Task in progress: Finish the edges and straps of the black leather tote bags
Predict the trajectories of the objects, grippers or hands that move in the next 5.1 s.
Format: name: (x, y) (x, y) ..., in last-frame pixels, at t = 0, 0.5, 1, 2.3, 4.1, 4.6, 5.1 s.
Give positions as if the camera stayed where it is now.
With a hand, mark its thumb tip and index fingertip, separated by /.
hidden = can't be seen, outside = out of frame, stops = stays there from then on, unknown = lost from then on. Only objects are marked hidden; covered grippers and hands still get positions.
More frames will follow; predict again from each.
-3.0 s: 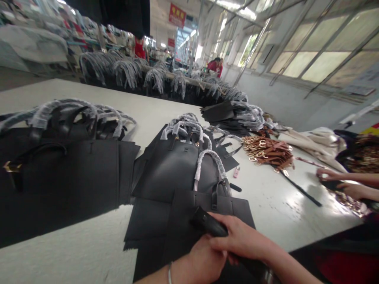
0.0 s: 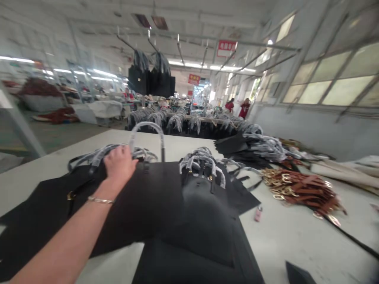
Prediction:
black handheld trimmer with hose: hidden outside outside outside (252, 220) (249, 221) (247, 215)
black leather tote panel with wrapped handle: (130, 204) (131, 196) (148, 192) stops
left hand: (141, 159)/(134, 154) (156, 190)/(156, 187) (217, 258)/(224, 247) outside (235, 269)/(235, 250) unknown

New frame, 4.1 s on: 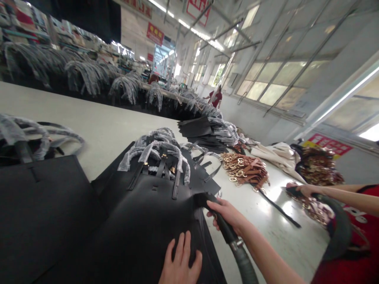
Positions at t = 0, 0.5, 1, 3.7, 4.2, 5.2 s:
black handheld trimmer with hose: (218, 218) (216, 221) (214, 214) outside outside hidden
black leather tote panel with wrapped handle and gold clasp: (145, 229) (145, 229) (145, 229) outside outside hidden
right hand: (209, 202)/(210, 205) (205, 205)/(206, 209) (205, 201)/(205, 204) outside outside unknown

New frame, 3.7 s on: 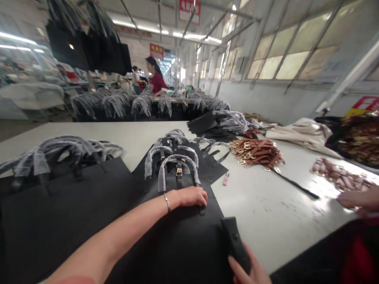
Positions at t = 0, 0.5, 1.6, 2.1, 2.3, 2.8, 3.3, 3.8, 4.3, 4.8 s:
black handheld trimmer with hose: (236, 245) (236, 244) hidden (234, 250) (240, 239) (245, 232) (229, 233) (238, 221) (233, 228) (231, 227)
black leather tote panel with wrapped handle and gold clasp: (175, 233) (173, 236) hidden (194, 250) (197, 250) (197, 249) (196, 244) (198, 241) (198, 244) (199, 246)

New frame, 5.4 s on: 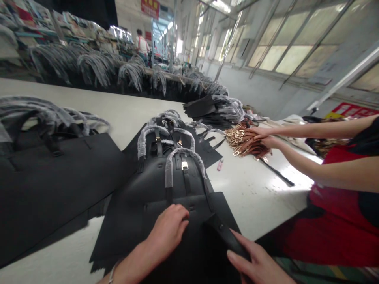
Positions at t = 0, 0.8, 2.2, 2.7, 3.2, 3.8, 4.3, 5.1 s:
black handheld trimmer with hose: (228, 240) (227, 205) (176, 217) (176, 219) (202, 196) (223, 217) (222, 220) (222, 226)
black leather tote panel with wrapped handle and gold clasp: (189, 241) (187, 238) (203, 235) (196, 236) (196, 236) (206, 228) (194, 190) (206, 251)
left hand: (186, 219)/(190, 218) (186, 237)/(196, 228) (207, 235)/(215, 231) unknown
right hand: (225, 247)/(222, 228) (218, 203)/(217, 205) (168, 222)/(165, 215) (167, 221)/(166, 220) (192, 202)/(197, 189) (219, 224)/(223, 211) unknown

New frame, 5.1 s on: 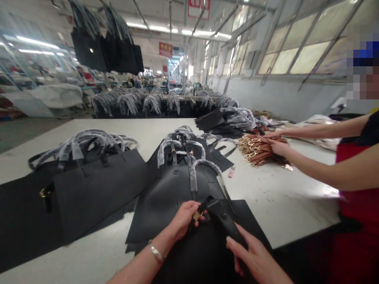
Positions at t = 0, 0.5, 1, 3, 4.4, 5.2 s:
black handheld trimmer with hose: (228, 225) (227, 223) (241, 247) (277, 256) (236, 215) (214, 213)
black leather tote panel with wrapped handle and gold clasp: (213, 245) (213, 243) (215, 249) (192, 225) hidden (193, 239)
left hand: (203, 203)/(202, 208) (207, 211)/(206, 213) (216, 234)/(219, 221) (212, 191)/(215, 193) unknown
right hand: (225, 235)/(223, 220) (224, 227)/(222, 216) (233, 250)/(229, 239) (277, 270)/(275, 254) (234, 219)/(231, 207) (208, 211)/(211, 202)

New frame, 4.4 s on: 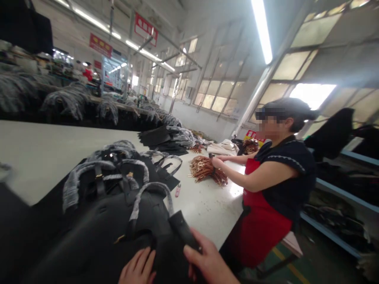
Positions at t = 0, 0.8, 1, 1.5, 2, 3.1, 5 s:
black handheld trimmer with hose: (187, 238) (164, 247) (162, 252) (138, 268) (148, 276) (175, 254) hidden
right hand: (185, 246)/(181, 230) (157, 249)/(160, 233) (154, 262)/(159, 241) (126, 274)/(131, 251) outside/(144, 262) (174, 275)/(180, 243) unknown

